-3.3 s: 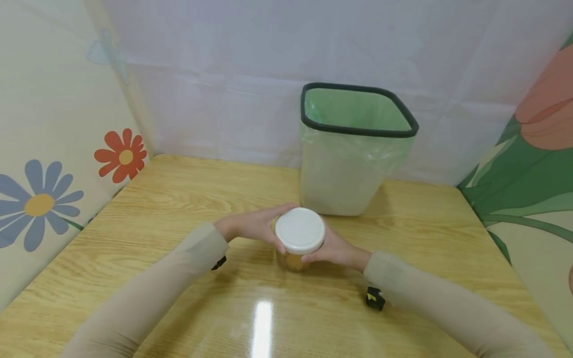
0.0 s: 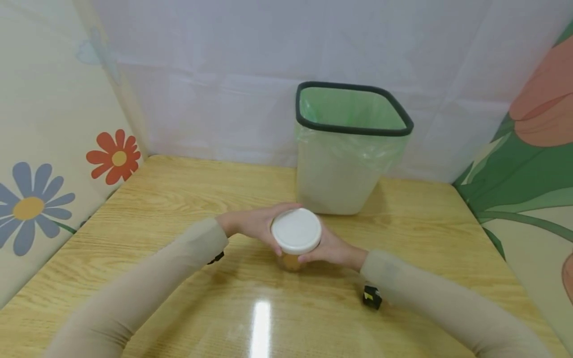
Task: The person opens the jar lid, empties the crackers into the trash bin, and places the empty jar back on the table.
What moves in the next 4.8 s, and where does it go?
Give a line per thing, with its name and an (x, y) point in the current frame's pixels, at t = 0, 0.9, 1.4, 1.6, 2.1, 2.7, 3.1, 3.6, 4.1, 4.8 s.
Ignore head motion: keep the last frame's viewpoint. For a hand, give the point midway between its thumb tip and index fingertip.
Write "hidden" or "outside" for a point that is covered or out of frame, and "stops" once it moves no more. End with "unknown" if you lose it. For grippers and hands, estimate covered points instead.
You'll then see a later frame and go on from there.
white round jar lid: (296, 231) (296, 229) (297, 230) (296, 229) (297, 226) (293, 220) (283, 216) (274, 214) (264, 213) (253, 212)
left hand: (283, 229) (284, 229) (283, 228) (284, 228) (284, 226) (279, 220) (268, 216) (260, 214) (249, 213) (238, 213)

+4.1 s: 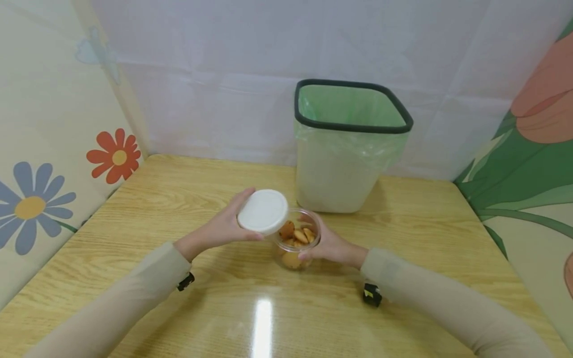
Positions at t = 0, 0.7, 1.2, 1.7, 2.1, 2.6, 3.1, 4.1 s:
white round jar lid: (263, 212) (252, 211) (245, 213) (240, 216) (238, 218) (233, 223) (233, 230) (231, 235)
left hand: (249, 212) (238, 211) (231, 213) (226, 216) (224, 218) (219, 222) (219, 228) (217, 234)

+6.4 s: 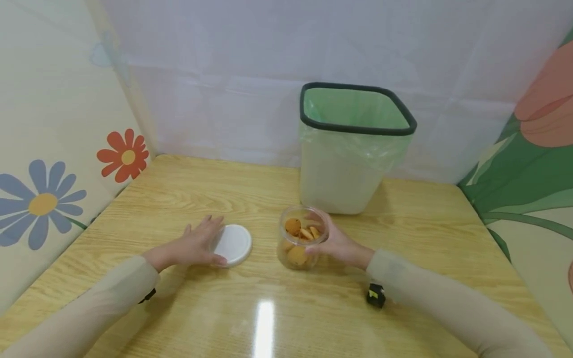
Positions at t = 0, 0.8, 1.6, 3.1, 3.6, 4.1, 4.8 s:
clear plastic jar of crackers: (301, 238) (310, 234) (318, 229) (334, 213) (340, 212) (348, 213) (371, 210)
left hand: (216, 239) (217, 218) (226, 200) (249, 165) (257, 154) (269, 138) (283, 115)
right hand: (297, 227) (307, 221) (317, 216) (337, 204) (342, 203) (348, 203) (372, 198)

